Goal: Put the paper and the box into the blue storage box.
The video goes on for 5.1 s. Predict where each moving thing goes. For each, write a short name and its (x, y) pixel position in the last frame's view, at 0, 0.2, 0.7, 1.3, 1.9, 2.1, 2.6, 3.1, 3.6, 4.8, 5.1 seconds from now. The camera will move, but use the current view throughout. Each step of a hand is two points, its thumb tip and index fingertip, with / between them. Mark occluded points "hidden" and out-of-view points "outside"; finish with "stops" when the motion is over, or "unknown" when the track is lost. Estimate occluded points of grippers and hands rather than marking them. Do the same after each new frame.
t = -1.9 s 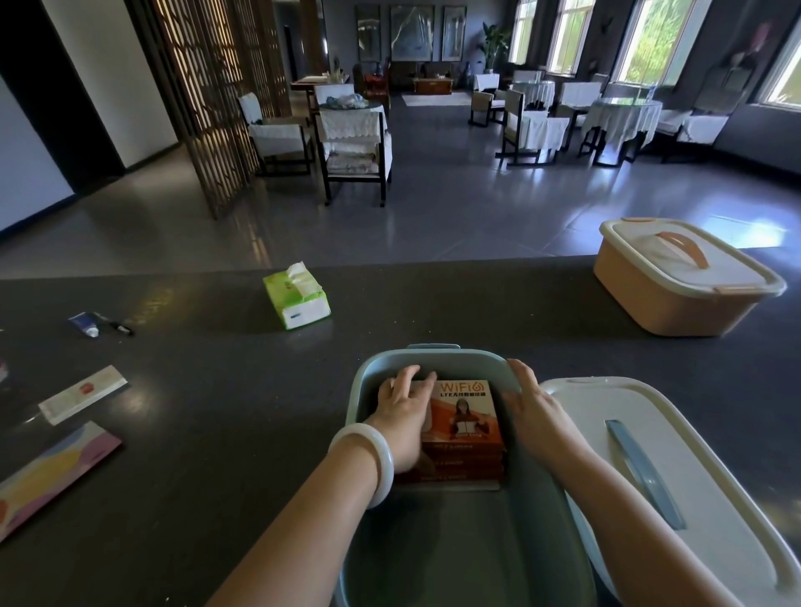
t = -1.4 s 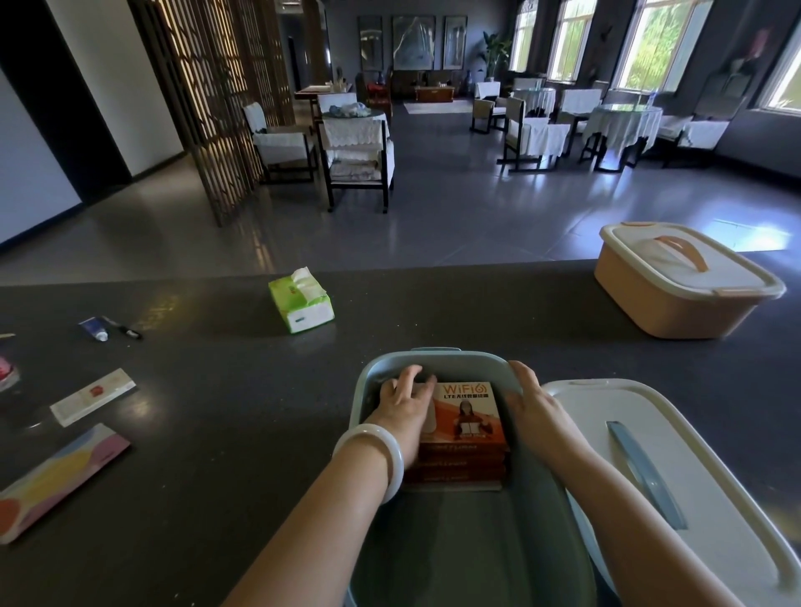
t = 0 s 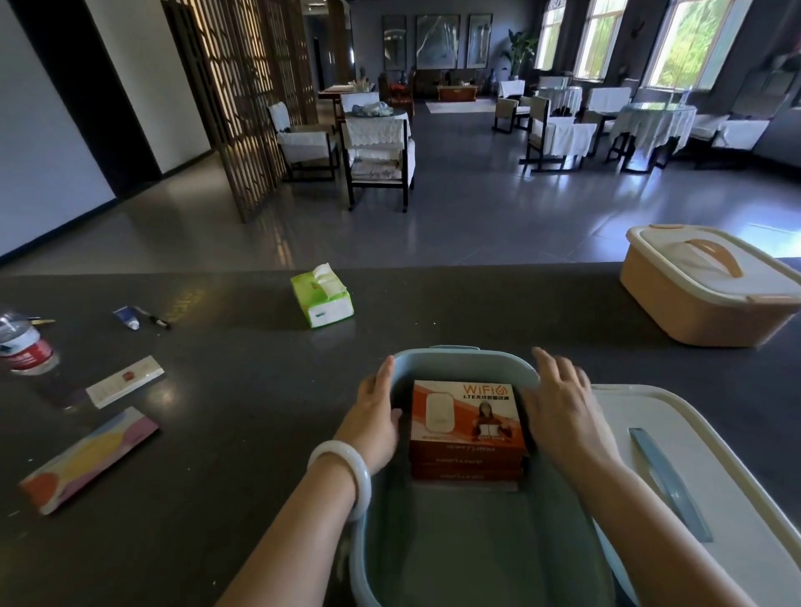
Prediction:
left hand: (400, 410)/(392, 353) (389, 420)/(393, 353) (386, 421)/(390, 352) (386, 423)/(390, 351) (386, 419)/(390, 350) (387, 421)/(390, 350) (384, 422)/(389, 350) (397, 419)/(388, 352) (383, 423)/(389, 351) stops
right hand: (521, 389)/(532, 352) (463, 442)/(437, 444) (475, 483)/(427, 459) (483, 494)/(438, 462) (474, 496)/(425, 461) (474, 495)/(427, 459) (472, 492)/(426, 457) (473, 494)/(428, 459) (473, 494)/(426, 455) (417, 473)/(400, 439) (420, 467)/(400, 451)

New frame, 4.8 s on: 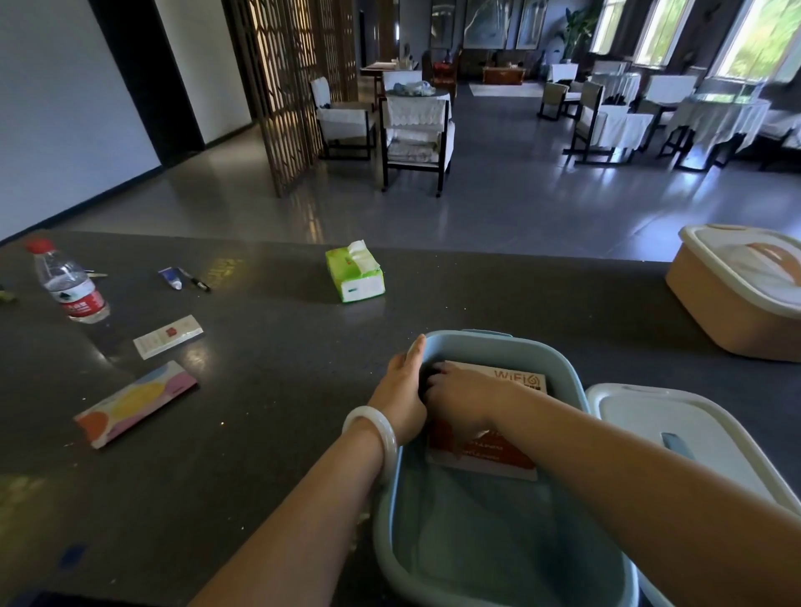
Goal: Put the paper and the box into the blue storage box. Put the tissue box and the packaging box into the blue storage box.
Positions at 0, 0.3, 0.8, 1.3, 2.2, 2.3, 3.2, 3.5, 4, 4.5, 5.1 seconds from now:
flat pastel-patterned packet: (135, 403) (135, 403) (135, 403) (135, 403) (135, 403) (135, 403) (135, 403) (126, 406) (188, 397) (280, 362) (286, 365)
left hand: (412, 397)/(421, 331) (409, 399)/(422, 330) (412, 399)/(422, 331) (410, 398)/(422, 330) (425, 388)/(417, 331) (419, 376)/(405, 334) (92, 438)/(87, 423) (62, 434)/(57, 415) (145, 401)/(135, 371) (252, 346)/(247, 341) (259, 342)/(249, 338)
right hand: (439, 451)/(424, 417) (442, 446)/(424, 428) (455, 452)/(422, 410) (473, 438)/(437, 363) (463, 415)/(449, 352) (461, 395)/(445, 345) (166, 399)/(150, 370) (128, 407)/(125, 372) (181, 400)/(183, 370) (287, 336)/(292, 317) (334, 288)/(369, 257)

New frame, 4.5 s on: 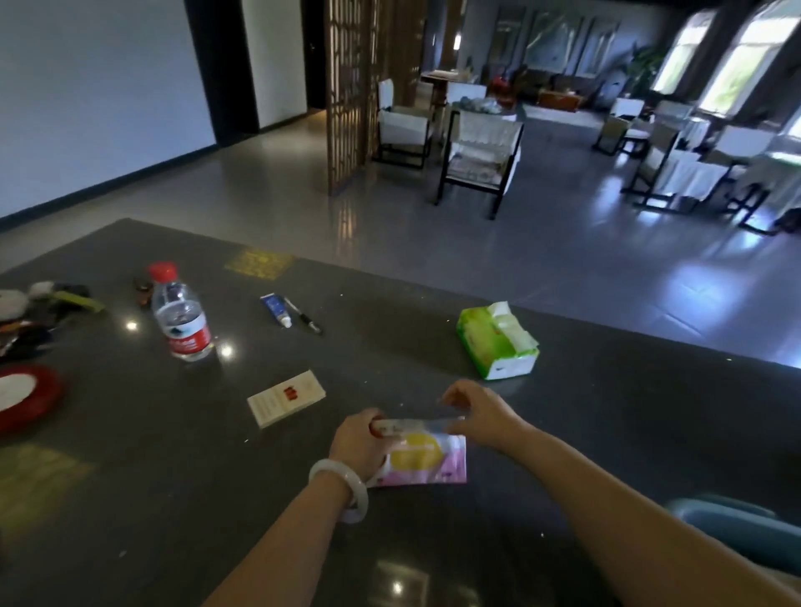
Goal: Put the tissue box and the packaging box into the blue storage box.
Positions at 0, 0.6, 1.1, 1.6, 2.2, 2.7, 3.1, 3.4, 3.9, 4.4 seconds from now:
green tissue pack: (497, 342) (486, 336) (561, 342) outside outside outside outside outside outside outside
flat pastel-patterned packet: (417, 452) (419, 450) (444, 453) (617, 465) (711, 549) (701, 540) (703, 542) (712, 547) stops
left hand: (402, 438)/(393, 428) (404, 430)/(382, 414) (437, 438)/(412, 429) (611, 474)/(594, 457) (701, 563)/(666, 533) (692, 555)/(646, 522) (695, 553)/(636, 515) (700, 556)/(639, 517) (699, 555)/(636, 512) (698, 555)/(629, 509)
right hand: (444, 430)/(446, 403) (475, 358)/(517, 325) (561, 371)/(606, 315) outside outside outside outside outside outside outside

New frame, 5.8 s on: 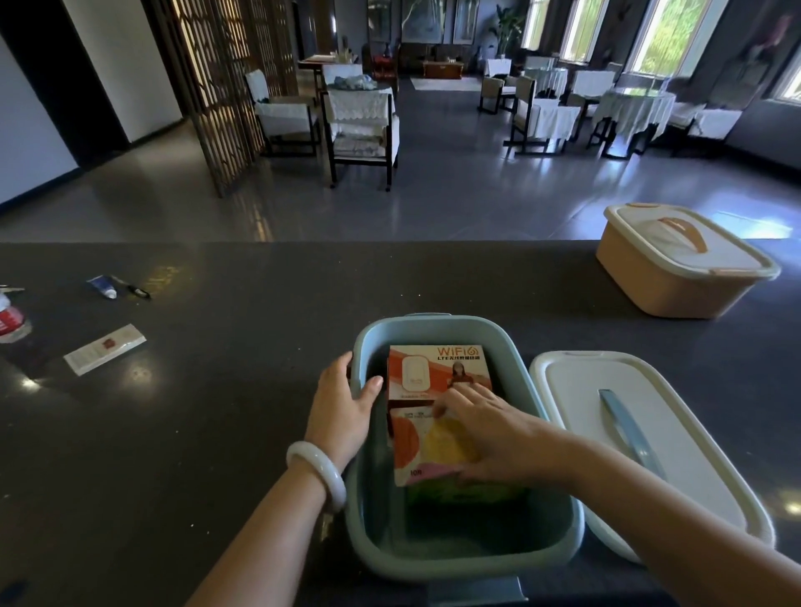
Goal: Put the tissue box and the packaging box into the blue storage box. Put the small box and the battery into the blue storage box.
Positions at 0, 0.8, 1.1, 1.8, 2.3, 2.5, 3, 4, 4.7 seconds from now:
flat pastel-patterned packet: (446, 444) (455, 449) (455, 448) (466, 453) stops
small cream box with red emblem: (105, 349) (105, 349) (105, 349) (105, 349) (105, 349) (105, 349) (94, 353) outside (334, 295)
green and blue striped box: hidden hidden hidden outside outside outside outside outside (240, 369)
left hand: (380, 375)/(353, 345) (370, 374)/(346, 347) (369, 374)/(347, 346) (338, 374)/(330, 368) (103, 419)/(109, 416) (25, 434)/(26, 430) outside outside (251, 380)/(230, 326)
right hand: (439, 479)/(424, 412) (440, 482)/(434, 417) (441, 484)/(432, 411) (366, 360)/(355, 343) (184, 385)/(162, 358) (116, 388)/(98, 358) (98, 371)/(78, 327) outside (318, 316)/(359, 292)

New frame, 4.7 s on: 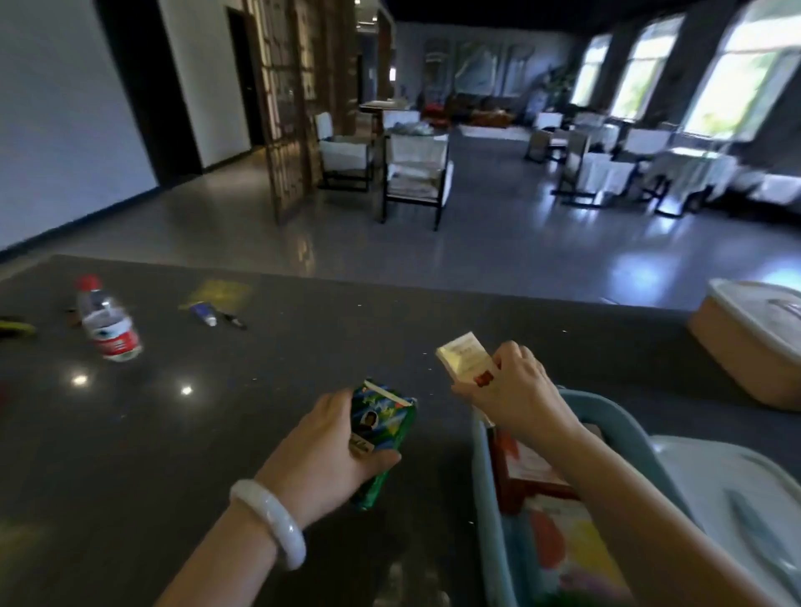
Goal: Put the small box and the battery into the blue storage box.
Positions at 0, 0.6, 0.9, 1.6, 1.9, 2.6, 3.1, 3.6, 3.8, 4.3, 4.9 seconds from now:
small cream box with red emblem: (469, 363) (591, 428) (591, 436) (609, 474) (609, 474) (609, 474) (609, 474) (597, 461) (592, 456) (586, 449) (593, 448)
green and blue striped box: (379, 432) (544, 420) (548, 416) (568, 426) (566, 425) (569, 431) (570, 435) (552, 468) (545, 460) (535, 449) (536, 441)
left hand: (401, 450)/(370, 385) (564, 439)/(510, 382) (567, 440)/(514, 379) (573, 448)/(540, 382) (571, 451)/(539, 381) (578, 459)/(548, 383) (549, 451)/(558, 384) (537, 504)/(539, 415) (535, 503)/(526, 414) (529, 487)/(517, 406) (523, 464)/(531, 417)
right hand: (451, 383)/(488, 360) (569, 428)/(605, 409) (577, 435)/(598, 420) (575, 402)/(573, 405) (576, 403)/(574, 409) (574, 410)/(571, 416) (574, 421)/(568, 404) (552, 430)/(542, 419) (580, 429)/(563, 410) (583, 488)/(568, 433) (569, 477)/(569, 431)

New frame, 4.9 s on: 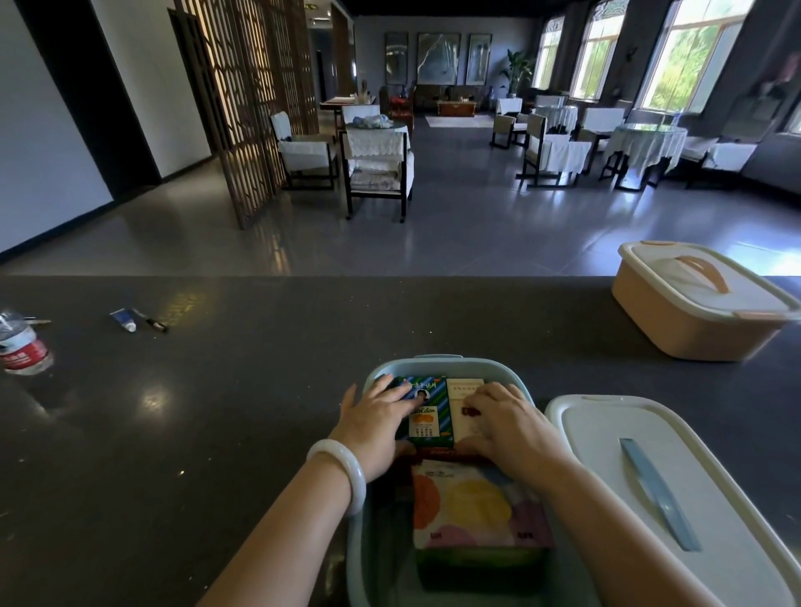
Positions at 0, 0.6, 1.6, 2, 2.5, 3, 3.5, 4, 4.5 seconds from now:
yellow battery pack: hidden hidden outside outside outside outside outside (119, 381) (384, 405)
red and black battery pack: hidden hidden outside outside outside outside outside (169, 352) (477, 368)
left hand: (413, 434)/(424, 388) (413, 437)/(424, 387) (143, 455)/(150, 411) outside outside outside outside (115, 405)/(101, 352) (390, 432)/(384, 375)
right hand: (449, 440)/(457, 397) (449, 442)/(457, 392) (223, 411)/(203, 391) (36, 448)/outside outside outside outside (162, 379)/(182, 328) (458, 392)/(480, 342)

